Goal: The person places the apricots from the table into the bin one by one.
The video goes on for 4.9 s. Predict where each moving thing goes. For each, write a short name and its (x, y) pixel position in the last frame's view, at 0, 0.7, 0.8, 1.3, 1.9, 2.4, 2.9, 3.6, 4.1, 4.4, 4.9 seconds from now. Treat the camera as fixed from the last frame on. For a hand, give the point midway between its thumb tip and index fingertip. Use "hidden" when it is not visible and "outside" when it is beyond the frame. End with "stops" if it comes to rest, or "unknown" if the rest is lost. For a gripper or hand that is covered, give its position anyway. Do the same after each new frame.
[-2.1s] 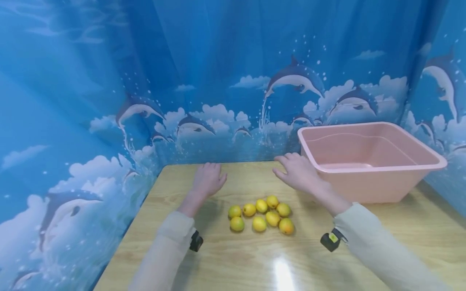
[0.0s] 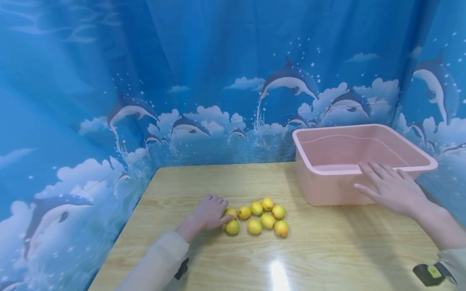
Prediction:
yellow apricot: (231, 214) (231, 214) (231, 214) (230, 213) (232, 208) (241, 199) (258, 189) (279, 167) (297, 157) (315, 154) (327, 153)
left hand: (230, 210) (230, 211) (230, 211) (230, 211) (233, 208) (241, 200) (259, 192) (280, 169) (298, 158) (314, 154) (324, 153)

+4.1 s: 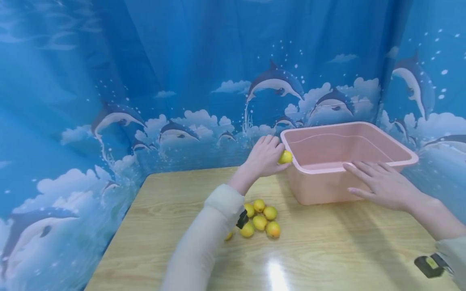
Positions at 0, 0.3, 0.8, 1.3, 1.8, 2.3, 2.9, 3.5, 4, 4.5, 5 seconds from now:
yellow apricot: (285, 158) (302, 153) (313, 153) hidden hidden hidden hidden hidden hidden hidden hidden
yellow apricot: (236, 215) (236, 215) (236, 215) (236, 215) (236, 215) (236, 215) (236, 215) (238, 214) (239, 201) (246, 187) (256, 178)
left hand: (285, 158) (300, 154) (311, 153) (294, 153) (257, 171) (240, 198) (237, 215) (237, 214) (238, 202) (245, 190) (256, 180)

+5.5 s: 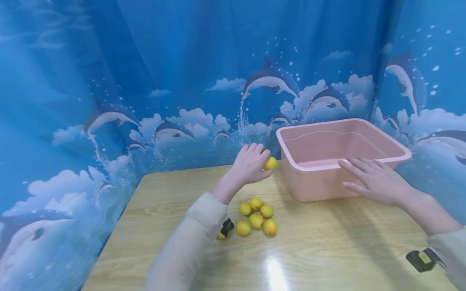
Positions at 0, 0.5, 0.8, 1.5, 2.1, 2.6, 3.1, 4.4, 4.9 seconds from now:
yellow apricot: (270, 163) (290, 155) (305, 152) (319, 161) hidden hidden hidden hidden hidden
yellow apricot: (221, 234) (221, 234) (221, 234) (221, 234) (221, 234) (221, 234) (223, 230) (222, 203) (234, 180)
left hand: (269, 165) (290, 155) (302, 155) (298, 152) (245, 173) (228, 196) (225, 220) (222, 206) (233, 182)

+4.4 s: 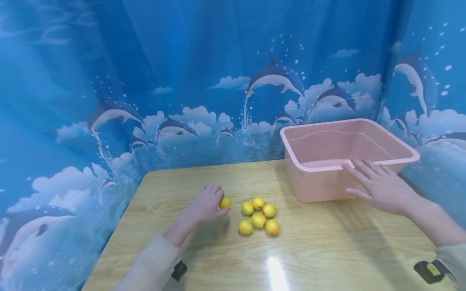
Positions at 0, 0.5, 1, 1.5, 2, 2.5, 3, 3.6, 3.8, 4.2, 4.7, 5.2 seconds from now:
yellow apricot: (225, 203) (237, 179) (255, 164) (275, 151) (299, 149) (312, 149) hidden hidden hidden hidden hidden hidden
left hand: (225, 205) (236, 182) (254, 167) (273, 152) (298, 150) (313, 150) (305, 148) (271, 168) (264, 180) (250, 197) (246, 208) (246, 211)

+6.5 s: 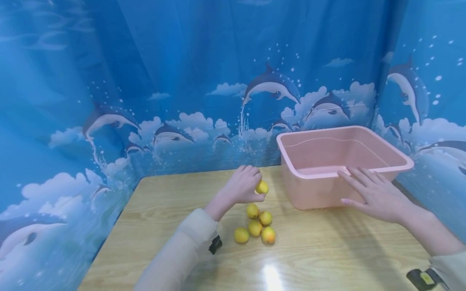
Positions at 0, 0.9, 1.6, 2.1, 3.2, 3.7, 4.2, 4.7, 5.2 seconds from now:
yellow apricot: (261, 188) (290, 164) (309, 158) (313, 169) stops
yellow apricot: (253, 211) (253, 211) (253, 211) (253, 211) (253, 211) (253, 211) (253, 210) (252, 208) (257, 199)
left hand: (260, 190) (289, 166) (305, 161) (296, 161) (254, 204) (253, 209) (252, 211) (253, 209) (257, 201)

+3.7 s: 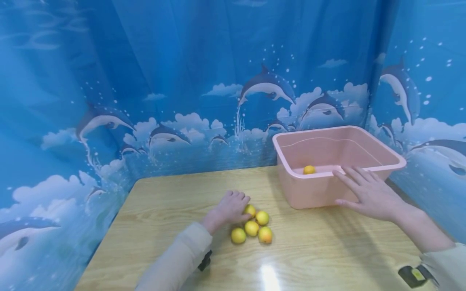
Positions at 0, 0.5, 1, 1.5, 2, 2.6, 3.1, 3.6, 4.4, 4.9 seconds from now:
yellow apricot: (250, 212) (250, 211) (249, 208) (254, 199) (258, 194) (259, 173) (274, 161) (294, 158) (302, 164) hidden
left hand: (249, 209) (249, 211) (249, 209) (253, 201) (257, 196) (258, 175) (274, 162) (293, 160) (302, 166) (299, 164)

